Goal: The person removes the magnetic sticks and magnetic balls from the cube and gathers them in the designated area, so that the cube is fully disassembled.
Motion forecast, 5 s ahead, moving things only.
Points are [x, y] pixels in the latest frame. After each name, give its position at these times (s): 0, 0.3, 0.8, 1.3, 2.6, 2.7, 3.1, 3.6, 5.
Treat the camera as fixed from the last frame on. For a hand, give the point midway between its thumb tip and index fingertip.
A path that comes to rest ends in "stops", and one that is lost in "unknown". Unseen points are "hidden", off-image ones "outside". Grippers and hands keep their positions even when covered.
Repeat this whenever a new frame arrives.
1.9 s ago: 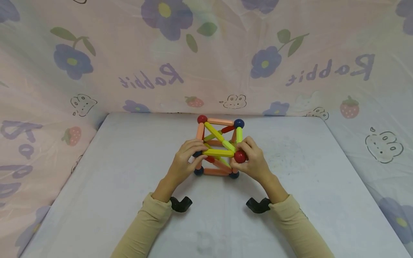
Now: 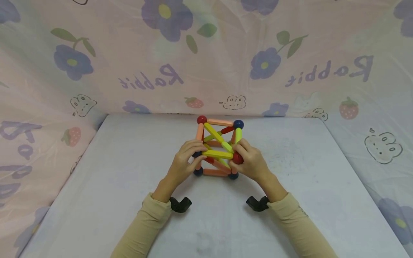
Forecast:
red magnetic ball: [238, 158] [238, 158] [238, 158] [238, 159] [241, 159] [243, 159] [242, 158] [264, 143] [252, 133]
right hand: [233, 156] [233, 155] [233, 156] [233, 158] [238, 156] [238, 156] [238, 156] [260, 140] [253, 132]

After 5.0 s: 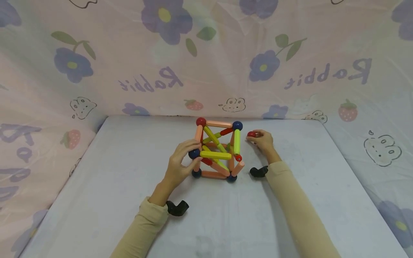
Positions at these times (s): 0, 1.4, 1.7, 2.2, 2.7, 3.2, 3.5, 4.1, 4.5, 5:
long yellow magnetic stick: [216, 155] [216, 155] [214, 155] [214, 155] [222, 149] [254, 161] [262, 165] [253, 165] stops
right hand: [253, 134] [220, 154] [207, 157] [204, 156] [214, 149] [247, 150] [257, 153] [254, 154] stops

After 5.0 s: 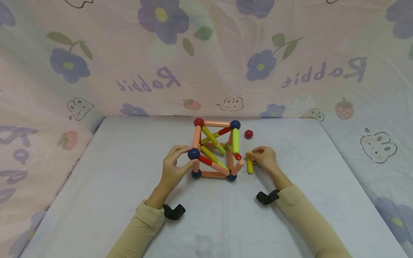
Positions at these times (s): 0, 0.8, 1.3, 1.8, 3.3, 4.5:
long peach magnetic stick: [237, 167] [237, 167] [238, 168] [240, 166] [258, 161] [255, 164]
right hand: [252, 154] [250, 151] [237, 173] [236, 174] [260, 165] [260, 162]

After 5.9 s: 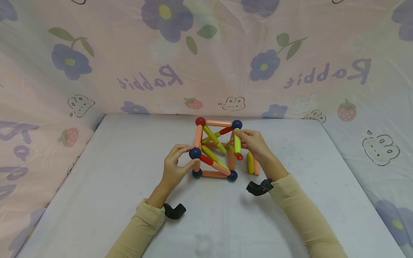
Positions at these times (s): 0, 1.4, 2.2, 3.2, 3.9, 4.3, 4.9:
long lime-green magnetic stick: [237, 141] [241, 142] [257, 147] [261, 164] stops
right hand: [236, 132] [239, 133] [254, 138] [262, 155] [261, 157] [247, 157] [238, 156]

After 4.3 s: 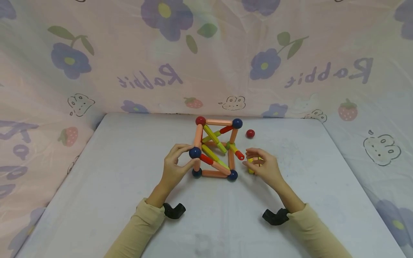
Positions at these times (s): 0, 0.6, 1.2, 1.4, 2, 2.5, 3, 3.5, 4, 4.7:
short red magnetic stick: [239, 155] [239, 155] [243, 148] [245, 153] [254, 186] [257, 196] [256, 199] stops
right hand: [247, 157] [239, 156] [242, 149] [245, 155] [253, 184] [256, 193] [254, 197] [256, 196] [254, 164] [233, 148]

